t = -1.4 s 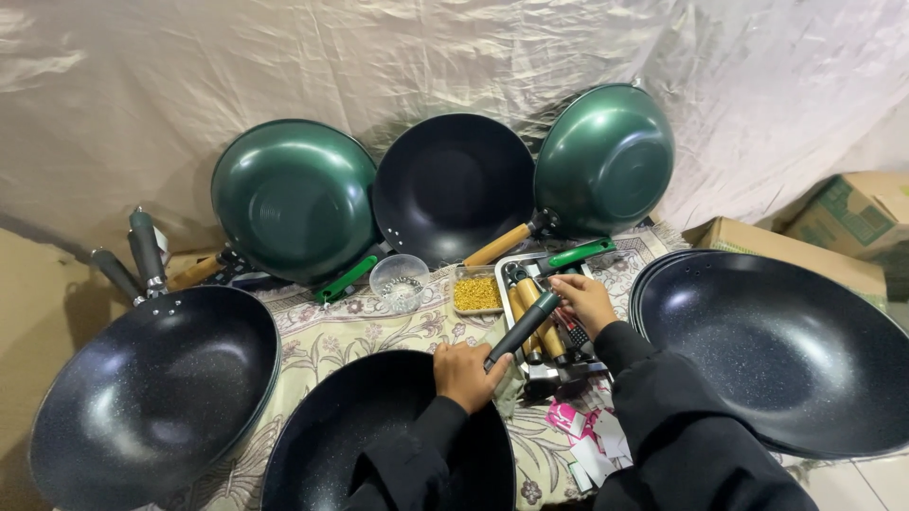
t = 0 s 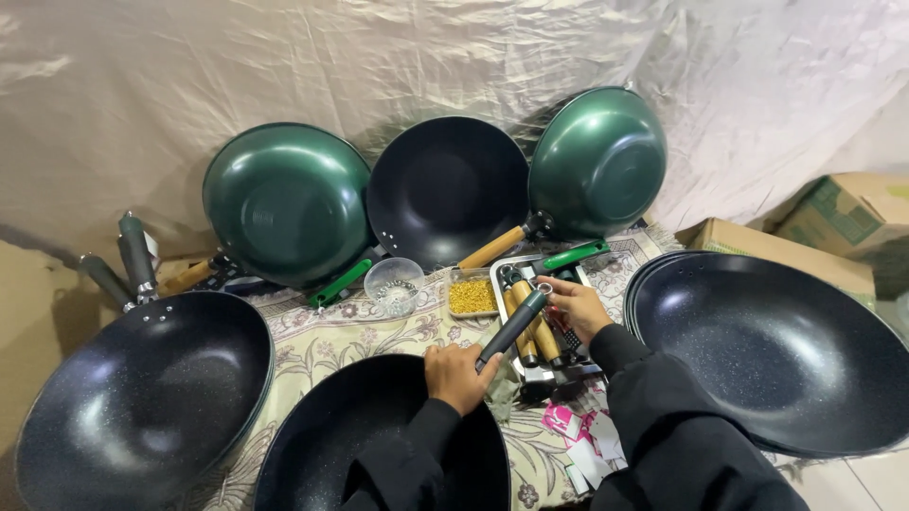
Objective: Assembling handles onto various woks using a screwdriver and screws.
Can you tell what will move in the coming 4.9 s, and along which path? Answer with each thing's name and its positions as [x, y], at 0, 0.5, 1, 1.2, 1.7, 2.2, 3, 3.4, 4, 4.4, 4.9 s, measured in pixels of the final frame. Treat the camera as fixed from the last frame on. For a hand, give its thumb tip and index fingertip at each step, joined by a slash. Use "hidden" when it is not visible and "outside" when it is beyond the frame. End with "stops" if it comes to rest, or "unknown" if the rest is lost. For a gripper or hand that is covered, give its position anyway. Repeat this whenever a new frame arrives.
right hand: [546, 299]/[539, 278] [550, 302]/[541, 274] [549, 293]/[538, 273] [546, 298]/[538, 275] [549, 298]/[541, 275] [549, 290]/[539, 275] [559, 290]/[546, 279] [557, 297]/[541, 285] [549, 294]/[544, 298] [552, 293]/[539, 282] [552, 291]/[540, 281]

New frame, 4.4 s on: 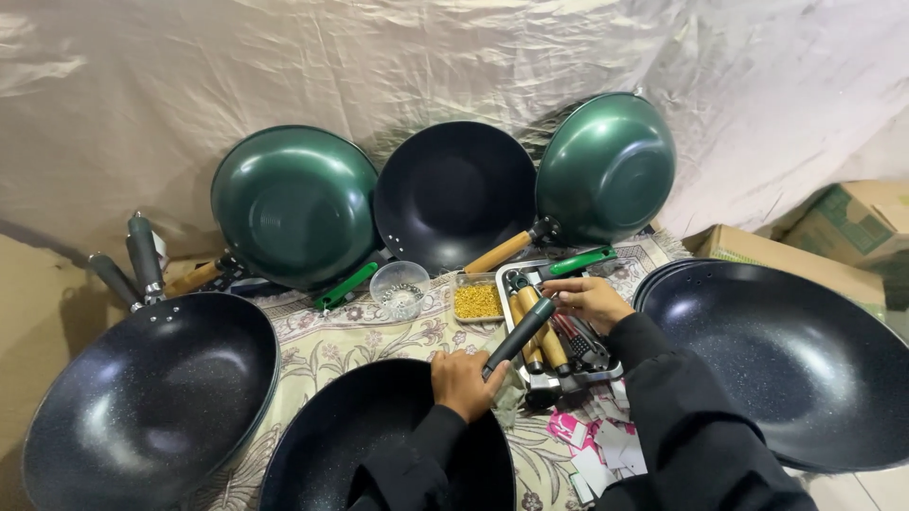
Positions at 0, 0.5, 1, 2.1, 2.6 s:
right hand: [558, 297]/[545, 286] [558, 295]/[546, 285] [557, 295]/[548, 279] [543, 291]/[569, 307] [543, 288]/[572, 309]

